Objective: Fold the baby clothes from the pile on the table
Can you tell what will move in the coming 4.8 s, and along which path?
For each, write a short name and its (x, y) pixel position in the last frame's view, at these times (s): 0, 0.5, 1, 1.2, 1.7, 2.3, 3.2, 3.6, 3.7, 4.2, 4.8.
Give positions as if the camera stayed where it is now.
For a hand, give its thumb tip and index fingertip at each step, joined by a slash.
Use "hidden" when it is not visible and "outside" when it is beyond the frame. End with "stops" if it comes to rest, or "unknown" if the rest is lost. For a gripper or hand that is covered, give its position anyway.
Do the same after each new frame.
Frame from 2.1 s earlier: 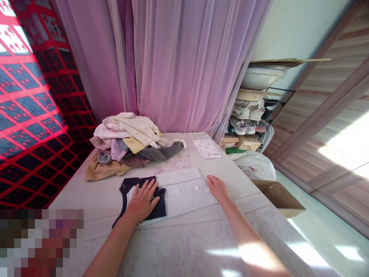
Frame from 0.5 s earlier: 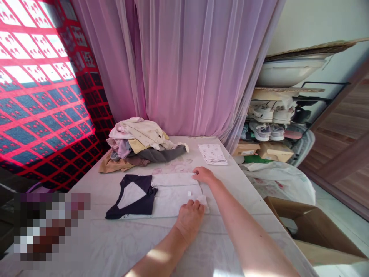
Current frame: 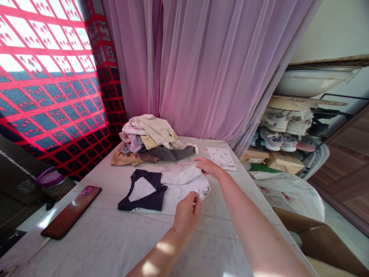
white baby shirt with navy collar and sleeves: (170, 189) (150, 193) (146, 196) (147, 194) (147, 193) (169, 162) (160, 198) stops
left hand: (198, 200)/(199, 201) (138, 198)/(130, 187) (123, 206)/(128, 191) (122, 203)/(126, 190) (125, 198)/(126, 190) (122, 196)/(126, 194) (150, 175)/(150, 175) (152, 175)/(152, 175) (151, 174)/(151, 173) (136, 193)/(139, 192) (137, 209)/(134, 211)
right hand: (196, 168)/(192, 163) (148, 166)/(146, 167) (141, 167)/(141, 168) (165, 168)/(166, 166) (157, 184)/(160, 182) (170, 160)/(163, 148) (179, 185)/(181, 186) (183, 186)/(185, 183) (184, 186)/(186, 181) (174, 200)/(177, 189) (179, 209)/(183, 216)

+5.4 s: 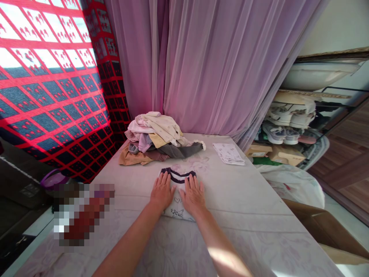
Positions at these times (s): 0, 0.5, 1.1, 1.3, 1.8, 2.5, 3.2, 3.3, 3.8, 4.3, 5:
white baby shirt with navy collar and sleeves: (177, 195) (177, 195) (177, 195) (177, 195) (177, 197) (186, 188) (232, 155) (238, 147) (226, 148) (226, 150) (230, 137)
left hand: (173, 186)/(170, 176) (171, 188)/(169, 177) (171, 198)/(171, 186) (155, 201)/(152, 193) (154, 200)/(152, 203) (179, 205)/(180, 198) (163, 190)/(164, 184) (163, 191)/(165, 185) (164, 192)/(165, 189) stops
right hand: (182, 189)/(185, 177) (182, 191)/(185, 180) (183, 206)/(182, 194) (200, 207)/(202, 201) (196, 207)/(197, 208) unknown

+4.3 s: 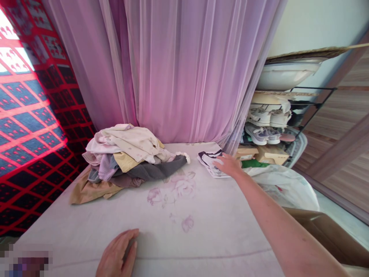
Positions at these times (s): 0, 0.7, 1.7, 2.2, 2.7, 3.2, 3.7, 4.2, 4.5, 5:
white baby shirt with navy collar and sleeves: (213, 162) (215, 145) (220, 163) stops
cream long-sleeved baby shirt with heart print: (137, 144) (137, 144) (137, 144) (137, 144) (137, 144) (137, 144) (137, 144) (137, 144) (142, 144) (146, 144)
left hand: (134, 243)/(137, 234) (135, 243)/(138, 234) (135, 241)/(138, 235) (133, 239)/(139, 234) (132, 241)/(140, 233) (138, 261)/(143, 238) (134, 272)/(139, 248) (121, 229)/(127, 213) (141, 160)/(142, 151) (139, 145)/(141, 142)
right hand: (214, 162)/(217, 158) (213, 151)/(214, 150) (205, 169)/(205, 165) (196, 194)/(194, 186) (190, 220)/(186, 213) (197, 253)/(189, 244) (192, 235)/(183, 237) (184, 218)/(177, 221) stops

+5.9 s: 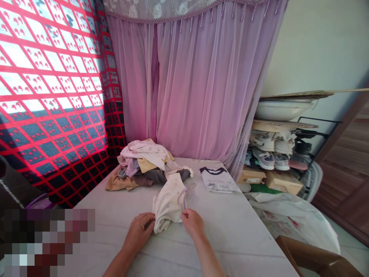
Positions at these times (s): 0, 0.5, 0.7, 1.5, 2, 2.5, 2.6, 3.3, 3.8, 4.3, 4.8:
cream long-sleeved baby shirt with heart print: (170, 200) (165, 196) (161, 198) (142, 201) (142, 196) (157, 231) (158, 230) (161, 227) (157, 230) (157, 230) (163, 228)
left hand: (155, 222)/(158, 222) (156, 232)/(153, 219) (147, 224)/(148, 217) (114, 195)/(119, 191) (109, 159)/(109, 162) (140, 207)/(145, 198) (140, 215)/(144, 206) (138, 235)/(140, 221) (144, 226)/(146, 214) (151, 216)/(148, 204) (151, 218)/(149, 204)
right hand: (184, 214)/(182, 215) (156, 218)/(155, 221) (150, 219)/(146, 221) (178, 165)/(180, 165) (195, 153)/(204, 152) (191, 196)/(189, 198) (191, 207)/(189, 210) (193, 242)/(197, 231) (173, 227)/(172, 216) (179, 206)/(178, 202) (177, 185)/(180, 185)

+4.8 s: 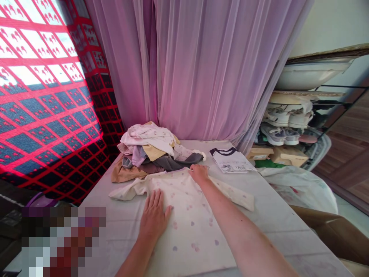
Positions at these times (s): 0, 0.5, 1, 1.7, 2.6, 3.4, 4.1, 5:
cream long-sleeved baby shirt with heart print: (184, 215) (180, 217) (180, 217) hidden (183, 207) (183, 207) (187, 207) (183, 209)
left hand: (169, 206)/(163, 192) (169, 206)/(166, 193) (170, 194)/(170, 184) unknown
right hand: (190, 170)/(192, 169) (182, 184)/(181, 176) (183, 190)/(184, 180) (183, 190)/(183, 180) (179, 182)/(180, 174) (232, 187)/(236, 187) (222, 176)/(218, 169) (253, 187)/(256, 184)

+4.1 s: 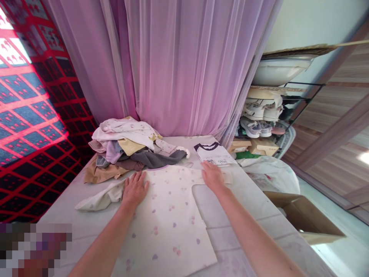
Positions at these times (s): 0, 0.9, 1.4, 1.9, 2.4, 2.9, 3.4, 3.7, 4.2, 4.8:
cream long-sleeved baby shirt with heart print: (167, 212) (166, 212) (166, 213) (166, 213) (166, 213) (158, 216) (158, 216) (159, 216) (159, 217) (166, 215)
right hand: (204, 172)/(201, 165) (233, 180)/(235, 177) (195, 182)/(196, 174) (219, 185)/(222, 178) (180, 213)/(181, 197) (178, 214)/(179, 200) (180, 214)/(179, 201) unknown

